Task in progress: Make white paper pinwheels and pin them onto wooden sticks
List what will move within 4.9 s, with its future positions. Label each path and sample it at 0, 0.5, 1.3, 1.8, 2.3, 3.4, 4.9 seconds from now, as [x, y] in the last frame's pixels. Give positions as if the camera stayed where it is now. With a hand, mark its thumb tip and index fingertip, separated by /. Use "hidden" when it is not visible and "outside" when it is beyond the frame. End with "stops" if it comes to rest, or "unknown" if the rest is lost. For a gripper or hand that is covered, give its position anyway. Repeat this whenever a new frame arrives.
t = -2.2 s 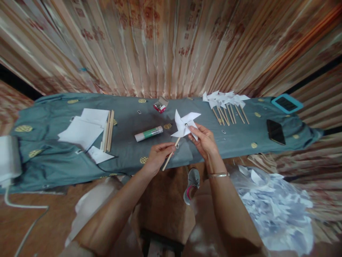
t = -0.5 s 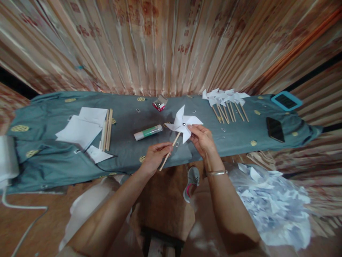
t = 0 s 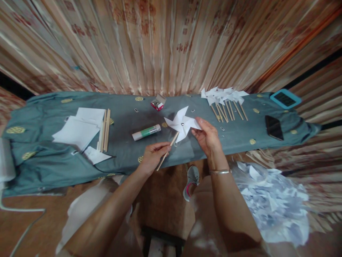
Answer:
wooden stick: [167, 151] [169, 153] [170, 150] [170, 151] [169, 152] [167, 150] [167, 139]
left hand: [174, 148]/[172, 145] [176, 150]/[174, 148] [176, 148]/[173, 145] [176, 149]/[173, 147] [176, 148]/[173, 146] [174, 148]/[172, 147] [171, 140]/[172, 139]
right hand: [197, 120]/[197, 120] [194, 124]/[196, 121] [189, 129]/[191, 126] [193, 122]/[195, 126] [191, 124]/[193, 127] [184, 129]/[187, 123] [186, 121]/[188, 119]

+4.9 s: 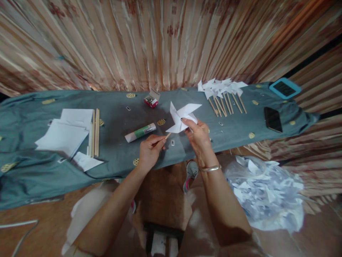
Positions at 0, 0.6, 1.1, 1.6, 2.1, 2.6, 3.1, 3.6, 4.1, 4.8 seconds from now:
white paper pinwheel: [181, 118] [181, 120] [182, 120] [182, 120] [180, 120] [176, 126] [173, 129] [170, 131] [169, 132] [170, 128]
wooden stick: [162, 140] [164, 133] [165, 131] [167, 137] [165, 137] [162, 132] [167, 120] stops
small metal thumbtack: [181, 119] [182, 120] [182, 121] [182, 122] [179, 122] [176, 127] [172, 132] [169, 133] [169, 133] [170, 129]
left hand: [167, 140]/[168, 139] [160, 137]/[164, 135] [159, 135]/[163, 134] [165, 140]/[168, 140] [164, 140]/[167, 141] [162, 135]/[164, 133] [173, 135]/[165, 121] [169, 132]/[158, 119] [169, 134]/[160, 121] [170, 130]/[159, 117]
right hand: [182, 119]/[185, 117] [183, 121]/[185, 119] [183, 122]/[185, 119] [182, 121]/[187, 120] [178, 121]/[183, 120] [176, 126]/[179, 124] [173, 131]/[175, 127] [170, 132]/[174, 128] [170, 133]/[174, 129] [183, 123]/[187, 121]

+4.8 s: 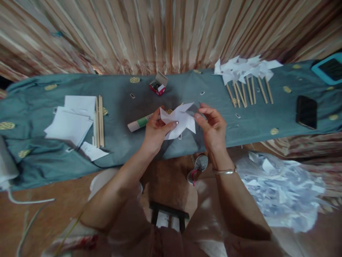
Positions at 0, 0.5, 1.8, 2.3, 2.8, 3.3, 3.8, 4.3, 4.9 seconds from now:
white paper pinwheel: [178, 121] [176, 120] [171, 121] [170, 121] [175, 125] [175, 128] [175, 129] [175, 130] [176, 132]
left hand: [177, 124]/[165, 107] [175, 125]/[165, 108] [170, 123]/[163, 109] [169, 124]/[162, 112] [174, 127]/[170, 117] [176, 130]/[173, 118] [175, 130]/[172, 117] [178, 133]/[174, 117] [178, 134]/[175, 119]
right hand: [194, 116]/[198, 113] [183, 128]/[181, 126] [186, 126]/[186, 127] [188, 120]/[189, 115] [186, 118]/[183, 120] [182, 129]/[184, 124] [182, 129]/[183, 128] [180, 132]/[180, 131] [176, 134]/[178, 134]

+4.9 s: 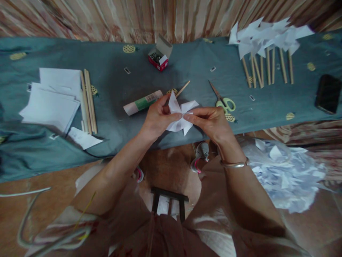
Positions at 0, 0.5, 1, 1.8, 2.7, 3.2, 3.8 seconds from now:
white paper pinwheel: [182, 114] [182, 114] [182, 115] [182, 113] [182, 110] [181, 109] [163, 90]
left hand: [185, 117]/[180, 99] [184, 117]/[180, 98] [186, 118]/[180, 100] [182, 114]/[177, 98] [182, 112]/[176, 98] [180, 111]/[173, 96] [163, 94]/[153, 80]
right hand: [183, 117]/[184, 118] [182, 117]/[184, 118] [182, 117]/[184, 119] [182, 114]/[186, 112] [188, 107]/[190, 108] [191, 106]/[194, 102] [197, 108]/[192, 108]

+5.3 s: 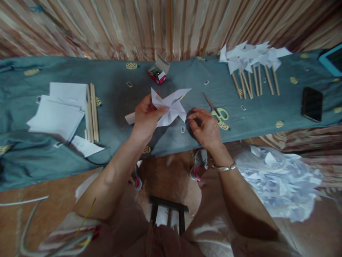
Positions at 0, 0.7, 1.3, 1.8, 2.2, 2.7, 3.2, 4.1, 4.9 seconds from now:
white paper pinwheel: [170, 106] [170, 106] [175, 108] [185, 115] stops
left hand: [169, 109]/[161, 95] [168, 109]/[161, 96] [174, 112]/[167, 97] [187, 118]/[180, 103] [188, 118]/[181, 103] [189, 118]/[182, 102] [191, 119]/[183, 102] [192, 119]/[183, 102] [194, 120]/[184, 103]
right hand: [192, 122]/[187, 120] [186, 125]/[183, 126] [195, 121]/[194, 122] [190, 121]/[189, 121] stops

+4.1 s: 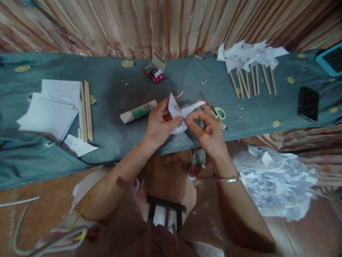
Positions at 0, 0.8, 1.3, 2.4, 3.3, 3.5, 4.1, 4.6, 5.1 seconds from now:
left hand: [188, 118]/[179, 100] [189, 119]/[180, 101] [187, 118]/[179, 102] [184, 118]/[179, 103] [185, 119]/[180, 103] [185, 119]/[180, 103] [187, 120]/[181, 104] [190, 122]/[183, 106] [186, 118]/[180, 108]
right hand: [186, 120]/[186, 123] [184, 119]/[185, 122] [185, 119]/[186, 120] [186, 121]/[185, 123] [186, 120]/[186, 124] [186, 120]/[186, 124] [186, 119]/[186, 126] [187, 119]/[187, 126] [191, 115]/[192, 116]

